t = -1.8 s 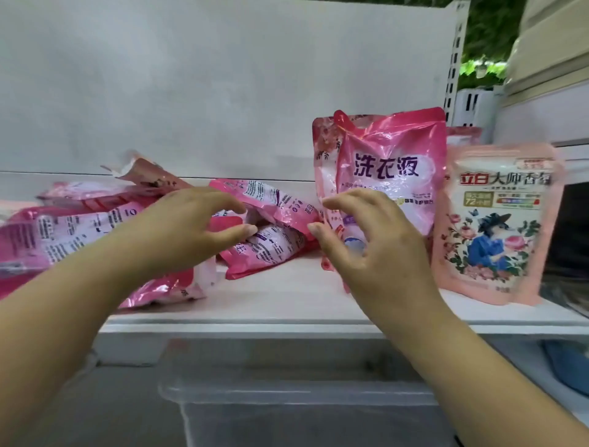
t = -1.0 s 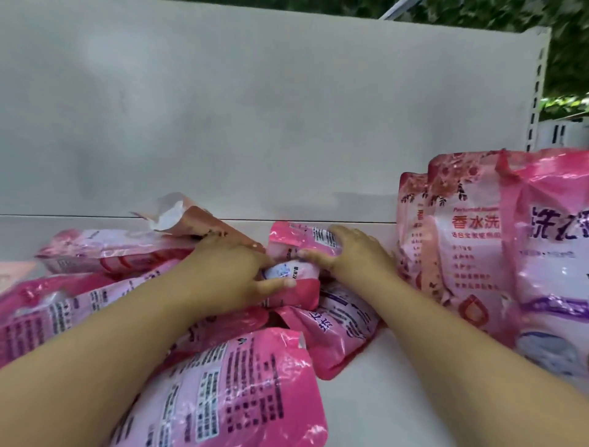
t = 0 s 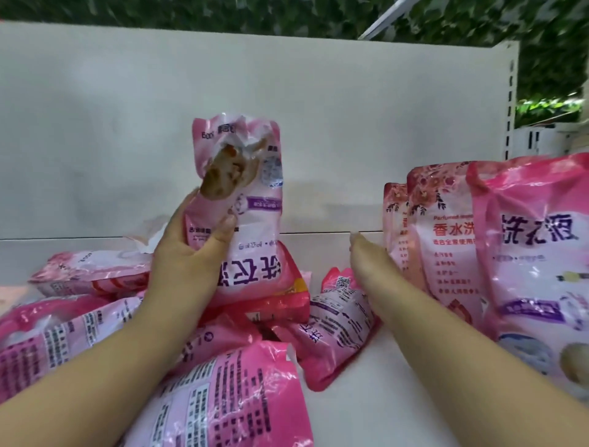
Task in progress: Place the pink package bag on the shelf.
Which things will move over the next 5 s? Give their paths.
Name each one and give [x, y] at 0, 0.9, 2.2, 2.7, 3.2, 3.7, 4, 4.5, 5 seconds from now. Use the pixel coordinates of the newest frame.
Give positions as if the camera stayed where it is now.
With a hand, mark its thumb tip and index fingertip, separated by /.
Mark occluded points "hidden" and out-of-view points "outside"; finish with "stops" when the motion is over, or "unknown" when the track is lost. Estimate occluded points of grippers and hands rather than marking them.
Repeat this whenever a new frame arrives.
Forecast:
pink laundry detergent pouch: [244, 221] [215, 253] [211, 333] stops
pink laundry detergent pouch: [331, 327] [327, 312] hidden hidden [333, 281] [278, 235] [294, 221] [296, 233] [313, 217]
left hand: [233, 211]/[214, 192] [202, 196]/[150, 150] unknown
right hand: [352, 229]/[343, 248] [329, 232]/[336, 217] unknown

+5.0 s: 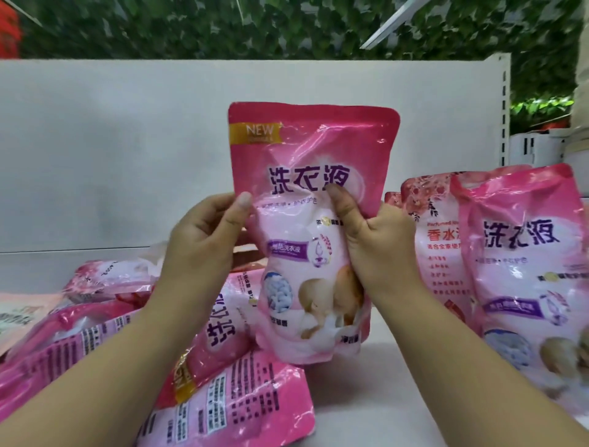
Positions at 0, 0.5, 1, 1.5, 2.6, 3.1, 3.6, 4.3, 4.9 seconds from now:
pink laundry detergent pouch: [224, 324] [224, 324] [259, 326] [224, 294] [232, 318] stops
pink laundry detergent pouch: [308, 230] [328, 238] [361, 232] [355, 239] [336, 262] [338, 261] [340, 252] [334, 251] [341, 296]
left hand: [252, 200]/[265, 210] [286, 218]/[260, 247] [353, 315]/[337, 273] [262, 273]/[247, 216] [299, 322]/[289, 264] [300, 324]/[291, 267] [301, 325]/[295, 267] [277, 264]/[252, 246] [278, 267]/[240, 261]
right hand: [332, 185]/[333, 230] [344, 180]/[351, 201] [377, 173]/[377, 201] [359, 186]/[356, 209] [357, 222]/[358, 253] [351, 226]/[373, 258] [350, 227]/[372, 251] [323, 241]/[357, 216] [280, 223]/[284, 245]

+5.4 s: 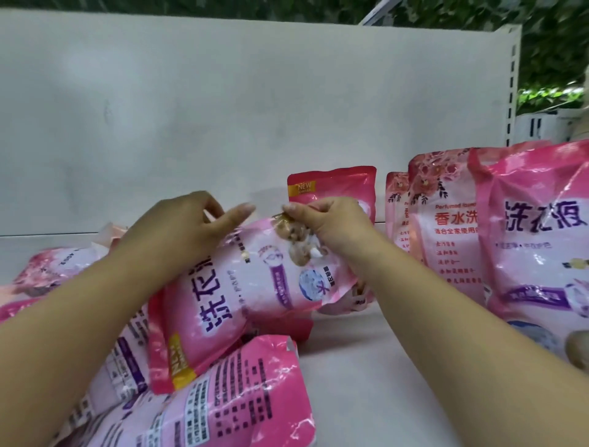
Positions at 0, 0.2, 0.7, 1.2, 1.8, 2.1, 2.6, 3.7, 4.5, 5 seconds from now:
pink laundry detergent pouch: [248, 286] [276, 234] [265, 200] [289, 251] [298, 248] [338, 260] [342, 254] [359, 247] [355, 230] [355, 230]
pink laundry detergent pouch: [285, 327] [285, 327] [285, 327] [285, 327] [285, 327] [285, 327] [278, 306] [265, 312] [307, 298] [317, 329]
left hand: [258, 207]/[225, 221] [241, 184]/[208, 187] [212, 156]/[210, 186] [225, 139]/[216, 182] [283, 229]/[283, 231] [303, 301]/[305, 267] [291, 325]/[294, 272] [295, 288]/[268, 288] [296, 223]/[298, 269] [145, 422]/[232, 334]
right hand: [277, 202]/[287, 226] [325, 155]/[327, 183] [330, 158]/[320, 177] [281, 169]/[281, 202] [298, 193]/[303, 200] [350, 194]/[366, 191] [357, 211]/[371, 239] [358, 264]/[363, 292] [370, 234]/[298, 262] [345, 275]/[309, 274]

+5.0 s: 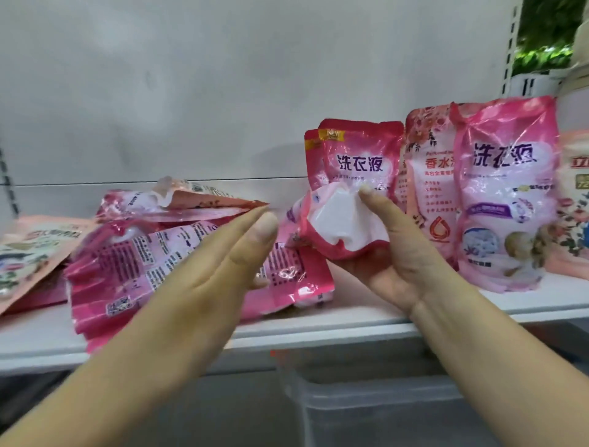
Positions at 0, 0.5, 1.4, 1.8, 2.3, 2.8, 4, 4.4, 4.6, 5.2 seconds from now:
pink laundry detergent pouch: [336, 221] [334, 342] [414, 172] [369, 196] [370, 198] [336, 180] stops
pink laundry detergent pouch: [276, 281] [276, 281] [276, 281] [276, 281] [276, 281] [202, 304] [276, 192] [377, 201] [394, 202] [397, 195]
left hand: [275, 209]/[293, 205] [262, 279]/[350, 332] [439, 229]/[399, 197] [393, 228]/[373, 206] [380, 198]/[337, 160] [194, 287]/[178, 266] [264, 226]/[202, 175] [398, 219]/[357, 195] [435, 265]/[362, 195] [443, 277]/[351, 211]
right hand: [354, 187]/[328, 195] [441, 434]/[355, 331] [440, 204]/[438, 186] [393, 199]/[386, 188] [398, 201]/[409, 180] [196, 307]/[205, 230] [318, 157]/[329, 202] [435, 165]/[398, 187] [462, 171]/[422, 181] [443, 215]/[426, 197]

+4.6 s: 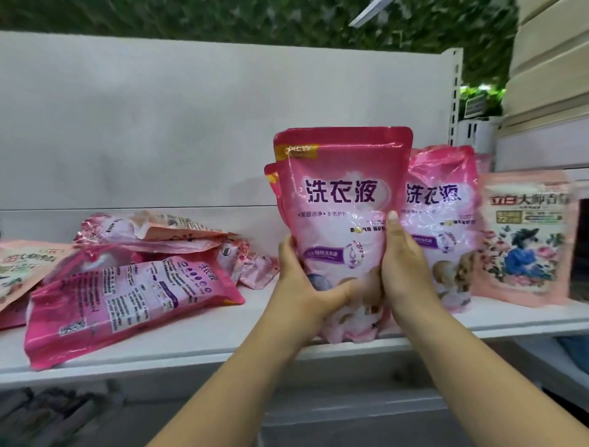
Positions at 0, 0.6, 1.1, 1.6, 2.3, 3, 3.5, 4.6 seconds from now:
pink laundry detergent pouch: [342, 230] [353, 224] [353, 223] [356, 213] stops
small peach floral detergent pouch: [179, 228] [179, 228] [179, 228] [179, 228] [168, 230] [163, 259] [172, 246] [124, 200]
left hand: [366, 287]/[310, 224] [378, 298]/[304, 238] [381, 309]/[311, 244] [113, 302]/[141, 243] [106, 310]/[146, 261] [159, 253]/[137, 241] [153, 214]/[160, 199] [152, 209]/[154, 186]
right hand: [390, 206]/[365, 213] [379, 243]/[369, 227] [384, 247]/[384, 222] [195, 286]/[194, 283] [141, 222]/[160, 220] [181, 227]/[191, 220] [196, 193]/[195, 205] [224, 196]/[231, 211]

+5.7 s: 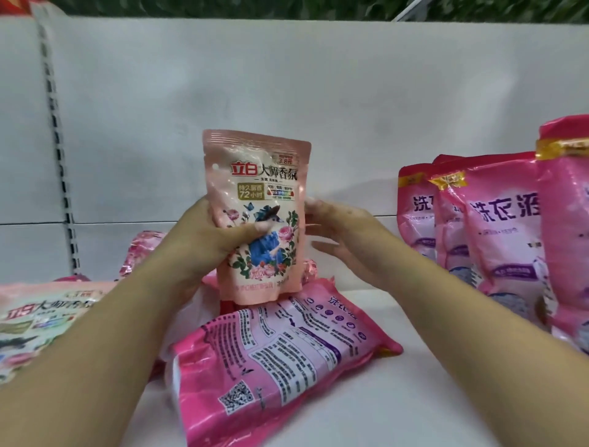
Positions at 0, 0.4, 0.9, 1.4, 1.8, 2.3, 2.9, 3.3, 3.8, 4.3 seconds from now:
small peach floral detergent pouch: [260, 217] [334, 206] [367, 250] [358, 251] [362, 257] [373, 301] [373, 301] [373, 301] hidden hidden
pink laundry detergent pouch: [281, 355] [281, 355] [281, 355] [281, 355] [281, 355] [289, 363] [288, 286] [237, 297] [354, 263] [367, 245]
left hand: [276, 227]/[270, 204] [310, 269]/[295, 240] [304, 269]/[297, 274] [308, 280]/[296, 281] [315, 270]/[295, 283] [267, 365]/[280, 322] [343, 326]/[288, 222] [196, 236]/[221, 236] [357, 297]/[324, 235] [375, 274]/[341, 231]
right hand: [302, 200]/[289, 211] [340, 198]/[339, 197] [374, 238]/[359, 248] [352, 271]/[358, 265] [353, 275]/[369, 285] [310, 309]/[331, 306] [318, 192]/[343, 182] [267, 249]/[254, 258] [371, 226]/[365, 237] [372, 242]/[372, 243]

